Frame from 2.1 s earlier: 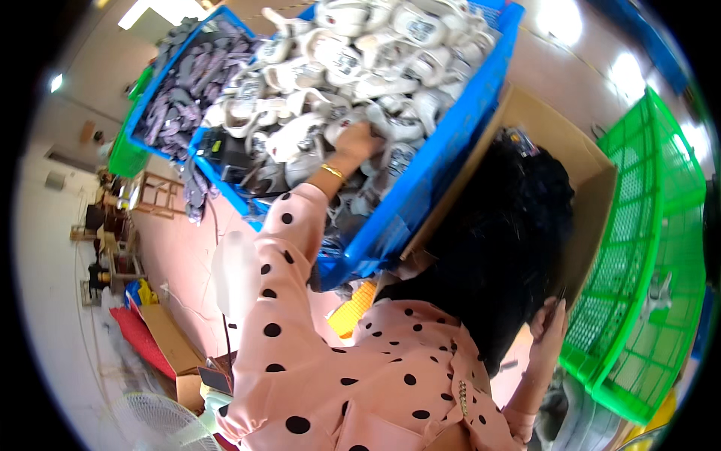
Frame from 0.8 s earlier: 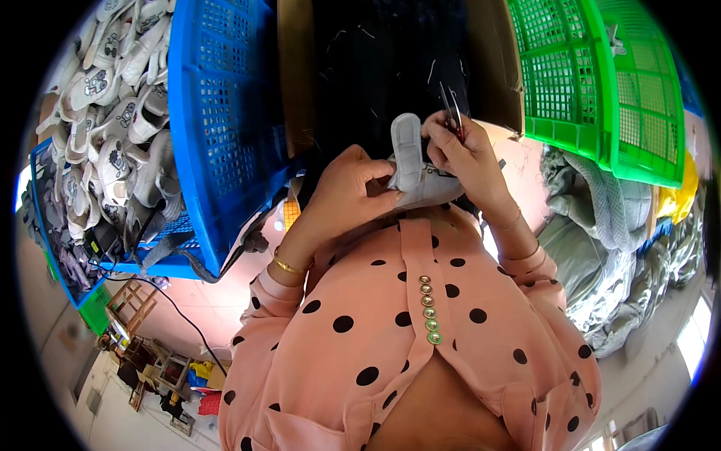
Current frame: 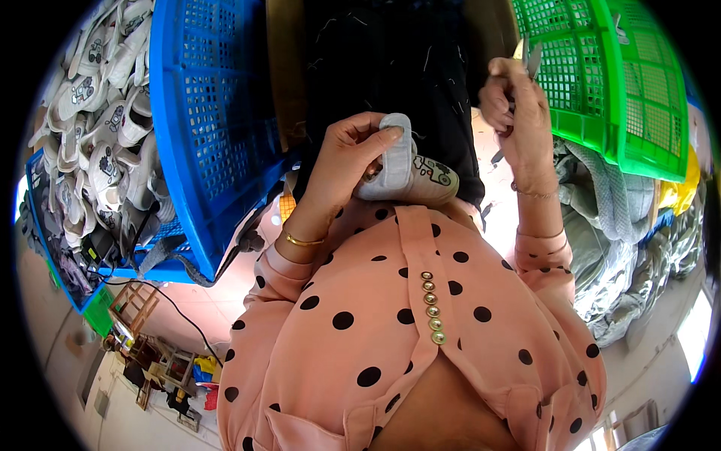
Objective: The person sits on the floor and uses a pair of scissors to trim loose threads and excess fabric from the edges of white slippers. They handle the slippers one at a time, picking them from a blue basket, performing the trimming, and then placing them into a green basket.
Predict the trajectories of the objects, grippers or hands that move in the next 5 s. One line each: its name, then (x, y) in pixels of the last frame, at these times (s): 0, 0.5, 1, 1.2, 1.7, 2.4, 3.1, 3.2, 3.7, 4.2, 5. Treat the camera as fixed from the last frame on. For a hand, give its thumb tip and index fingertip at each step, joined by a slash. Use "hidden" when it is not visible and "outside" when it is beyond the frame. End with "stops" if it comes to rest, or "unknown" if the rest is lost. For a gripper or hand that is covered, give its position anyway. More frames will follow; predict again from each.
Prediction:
metal thread snips: (525, 65) (444, 130) (434, 132) (433, 132) (416, 131) (430, 142) (427, 139) (428, 140) (431, 133) (427, 142) (416, 119)
left hand: (397, 130)/(402, 126) (392, 133)/(399, 135) (393, 136)/(399, 134) (394, 136)/(399, 135) (391, 132)/(399, 135) (382, 130)/(390, 133) (383, 133)/(391, 135) (381, 133)/(390, 136) (379, 131)/(389, 135) (383, 134)/(391, 137) (387, 138)/(394, 143)
right hand: (501, 70)/(489, 84) (437, 145)/(473, 137) (434, 147)/(467, 135) (432, 146)/(464, 134) (413, 146)/(428, 123) (427, 159)/(460, 145) (427, 156)/(460, 142) (424, 156)/(458, 143) (425, 145)/(451, 137) (429, 158)/(461, 145) (428, 124)/(445, 104)

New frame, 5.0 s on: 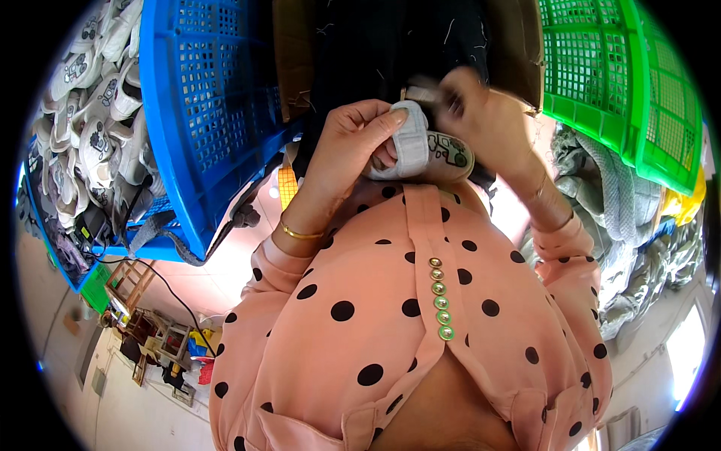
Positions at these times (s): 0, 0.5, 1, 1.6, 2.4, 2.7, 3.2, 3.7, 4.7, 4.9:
metal thread snips: (430, 94) (439, 126) (442, 124) (440, 123) (437, 121) (438, 121) (449, 118) (439, 129) (470, 67) (453, 71)
left hand: (399, 111)/(406, 117) (392, 106)/(400, 112) (395, 107)/(401, 112) (391, 105)/(399, 112) (384, 102)/(395, 110) (386, 102)/(397, 112) (387, 102)/(399, 110) (389, 105)/(399, 112) stops
right hand: (442, 101)/(463, 81) (439, 144)/(473, 125) (445, 143)/(477, 125) (444, 142)/(474, 123) (429, 139)/(459, 125) (433, 137)/(465, 124) (446, 131)/(473, 123) (440, 146)/(473, 134) (451, 92)/(471, 75) (460, 86)/(476, 76)

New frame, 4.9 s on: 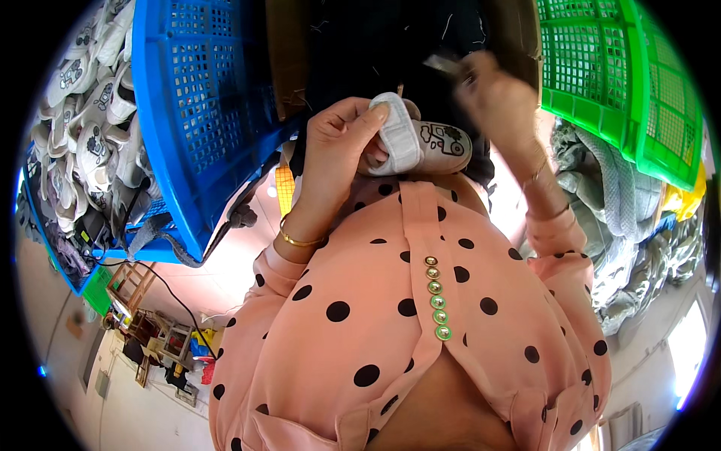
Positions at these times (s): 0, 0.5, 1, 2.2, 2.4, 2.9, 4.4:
small white shoe with strap and cartoon print: (413, 145) (405, 145) (410, 112) (424, 107) (417, 113) (408, 117) (403, 122)
metal thread snips: (448, 67) (431, 102) (477, 94) (562, 47) (515, 65) (456, 90) (410, 109)
left hand: (384, 108)/(391, 115) (386, 111)/(395, 112) (366, 64)/(385, 65) (403, 87)/(407, 86) (390, 102)/(395, 102) (390, 112)/(380, 84) (366, 95)/(359, 93)
right hand: (456, 82)/(472, 71) (419, 116)/(434, 100) (447, 107)/(454, 86) (518, 61)/(514, 71) (495, 70)/(497, 64) (439, 99)/(449, 73) (419, 124)/(446, 111)

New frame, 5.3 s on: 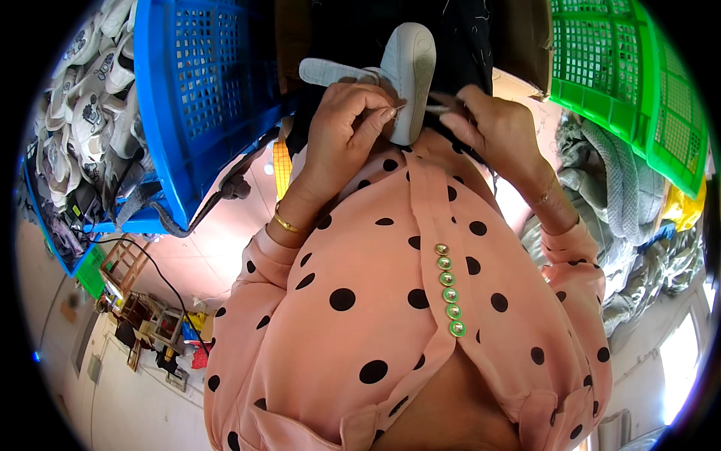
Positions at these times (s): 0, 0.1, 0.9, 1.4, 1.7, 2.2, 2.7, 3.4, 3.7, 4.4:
small white shoe with strap and cartoon print: (407, 82) (406, 83) (407, 80) (397, 95) (413, 87) (424, 153) (440, 101) (447, 96) (446, 90) (454, 92)
metal thread snips: (446, 105) (444, 120) (414, 115) (411, 39) (459, 39) (478, 163) (485, 83) (476, 70) (487, 70) (467, 66)
left hand: (392, 113)/(387, 110) (392, 113)/(386, 110) (375, 96)/(375, 95) (353, 99)/(341, 94) (399, 110)/(384, 117) (387, 101)/(401, 113) (480, 412)/(524, 430) (450, 60)/(450, 57) (434, 50)/(429, 48) (435, 41)/(431, 37)
right hand: (441, 118)/(467, 108) (439, 133)/(470, 123) (420, 127)/(451, 119) (401, 58)/(420, 24) (436, 51)/(449, 21) (430, 202)/(443, 113) (462, 122)/(447, 74) (457, 109)/(440, 66) (474, 89)/(479, 71) (470, 84)/(501, 82)

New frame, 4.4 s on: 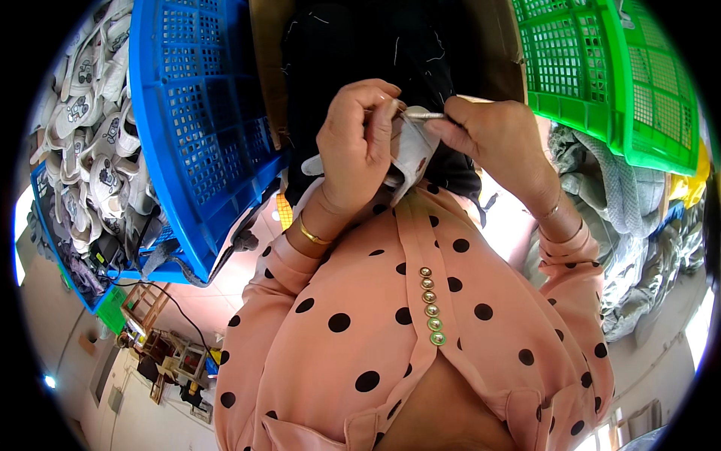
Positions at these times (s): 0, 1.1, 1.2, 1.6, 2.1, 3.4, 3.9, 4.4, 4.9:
small white shoe with strap and cartoon print: (412, 147) (426, 143) (425, 145) (412, 133) (387, 146) (374, 147) stops
metal thread snips: (426, 114) (469, 105) (466, 111) (427, 87) (447, 125) (400, 143) (401, 140) (394, 134) (391, 134)
left hand: (389, 101)/(385, 98) (410, 173)/(420, 152) (413, 180)/(414, 165) (379, 146)/(381, 141) (383, 165)/(389, 153) (366, 147)/(373, 139) (362, 153)/(370, 150) (363, 150)/(370, 146) (363, 152)/(373, 145)
right hand: (429, 133)/(462, 122) (454, 111)/(450, 102) (449, 114)/(448, 101) (437, 103)/(443, 85) (429, 128)/(431, 137) (413, 155)/(431, 139) (437, 143)/(434, 134) (424, 148)/(423, 136) (403, 146)/(417, 137)

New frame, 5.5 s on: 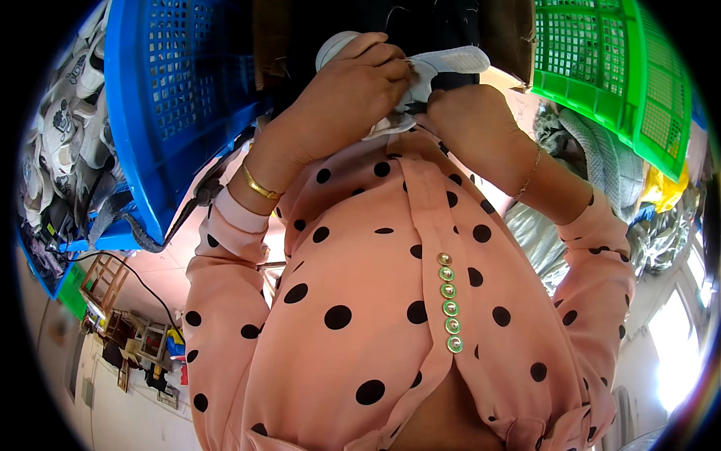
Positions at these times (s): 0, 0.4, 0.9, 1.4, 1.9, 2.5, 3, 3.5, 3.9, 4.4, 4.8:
small white shoe with strap and cartoon print: (397, 90) (400, 90) (399, 88) (399, 99) (387, 81) (402, 112) (374, 150) (374, 152) (374, 150) (373, 148) (376, 143)
metal thread snips: (415, 108) (413, 110) (415, 111) (418, 112) (490, 105) (485, 46) (441, 94) (403, 108) (400, 104) (399, 103) (431, 77)
left hand: (384, 93)/(402, 83) (390, 96)/(407, 85) (390, 95)/(405, 85) (395, 59)/(407, 50) outside (401, 85)/(400, 77) (375, 111)/(376, 106) (375, 103)/(376, 104) stops
right hand: (423, 122)/(445, 120) (441, 122)/(445, 121) (437, 120)/(435, 115) (436, 131)/(453, 125) (472, 109)/(480, 112) (450, 53)/(448, 65) (426, 113)/(459, 93) (408, 121)/(442, 113) (401, 121)/(437, 110) (399, 119)/(432, 107) (415, 84)/(413, 79)

